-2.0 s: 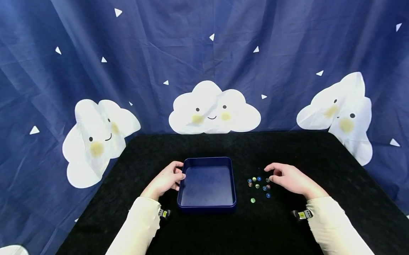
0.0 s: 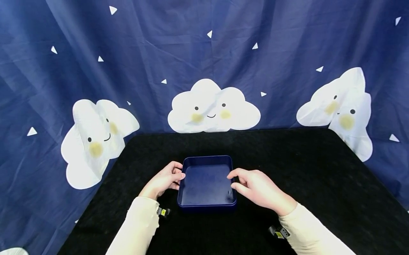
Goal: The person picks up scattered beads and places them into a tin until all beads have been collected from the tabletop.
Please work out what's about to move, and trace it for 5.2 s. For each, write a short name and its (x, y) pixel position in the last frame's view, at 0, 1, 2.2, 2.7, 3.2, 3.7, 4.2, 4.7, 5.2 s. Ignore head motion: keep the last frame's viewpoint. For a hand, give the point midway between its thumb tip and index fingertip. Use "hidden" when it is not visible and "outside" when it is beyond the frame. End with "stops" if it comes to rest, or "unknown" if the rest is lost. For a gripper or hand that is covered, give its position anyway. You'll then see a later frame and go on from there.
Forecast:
yellow-green glass marble: hidden (255, 177) (237, 178) (231, 184) (192, 169) stops
dark blue glass marble: (259, 177) (259, 177) (259, 177) (259, 177) (259, 177) (259, 177) (259, 177) (261, 179) (257, 169)
right hand: (230, 182) (254, 176) (236, 180) (230, 185) (234, 182) (264, 170) (260, 177) (261, 179) (257, 170)

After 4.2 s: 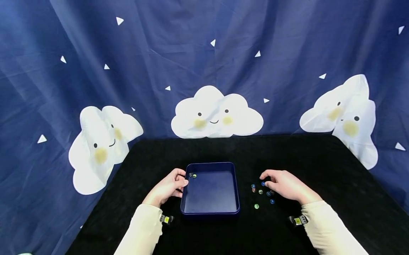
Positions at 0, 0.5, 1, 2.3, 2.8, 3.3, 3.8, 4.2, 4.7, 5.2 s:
dark blue glass marble: (263, 184) (264, 186) (260, 177) (235, 192) (192, 174) stops
right hand: (263, 183) (264, 186) (260, 177) (234, 193) (239, 188) (255, 177) (255, 184) (253, 187) (256, 189) (252, 183)

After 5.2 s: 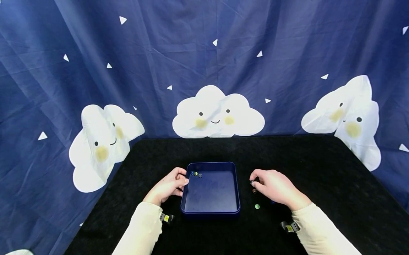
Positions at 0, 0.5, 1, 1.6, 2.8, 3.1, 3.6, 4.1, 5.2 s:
light blue glass marble: (252, 181) (242, 184) (237, 186) (198, 173) stops
red-orange glass marble: (254, 191) (254, 191) (254, 191) (254, 191) (254, 191) (254, 191) (255, 190) (246, 182) (199, 175)
right hand: (252, 183) (242, 185) (236, 188) (239, 185) (260, 186) (256, 191) (255, 192) (247, 184) (238, 181)

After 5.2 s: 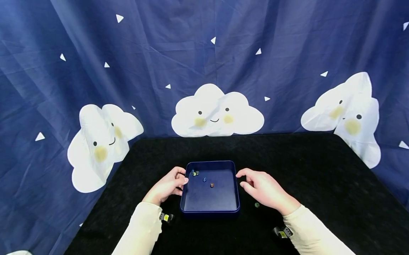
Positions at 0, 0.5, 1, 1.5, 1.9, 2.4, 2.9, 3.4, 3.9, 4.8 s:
olive swirl glass marble: (264, 190) (264, 190) (264, 190) (264, 189) (261, 185) (255, 179) (248, 179) (242, 182) (238, 180) (199, 174)
right hand: (238, 181) (246, 180) (257, 181) (264, 191) (261, 187) (255, 181) (248, 180) (241, 183) (238, 180) (241, 180)

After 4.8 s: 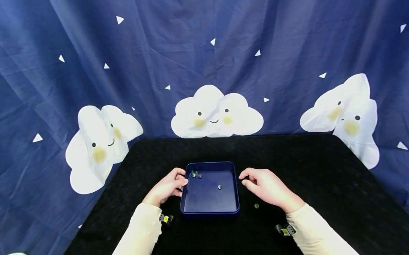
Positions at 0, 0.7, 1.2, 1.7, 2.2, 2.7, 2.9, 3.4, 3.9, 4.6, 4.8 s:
green glass marble: (256, 206) (256, 206) (257, 208) (256, 203) (250, 192) (244, 187) (243, 186) (200, 178) stops
right hand: (241, 181) (256, 195) (258, 210) (256, 204) (250, 193) (245, 187) (243, 186) (233, 176) (241, 176) (262, 178) (266, 180)

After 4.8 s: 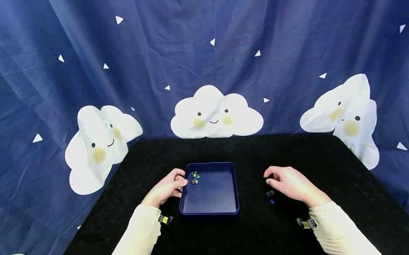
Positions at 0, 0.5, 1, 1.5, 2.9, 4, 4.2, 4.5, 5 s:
reddish-brown glass marble: (272, 192) (272, 192) (272, 192) (271, 188) (245, 179) (217, 180) stops
right hand: (266, 180) (273, 191) (271, 194) (270, 189) (245, 181) (229, 173) (232, 173) (241, 175) (258, 181)

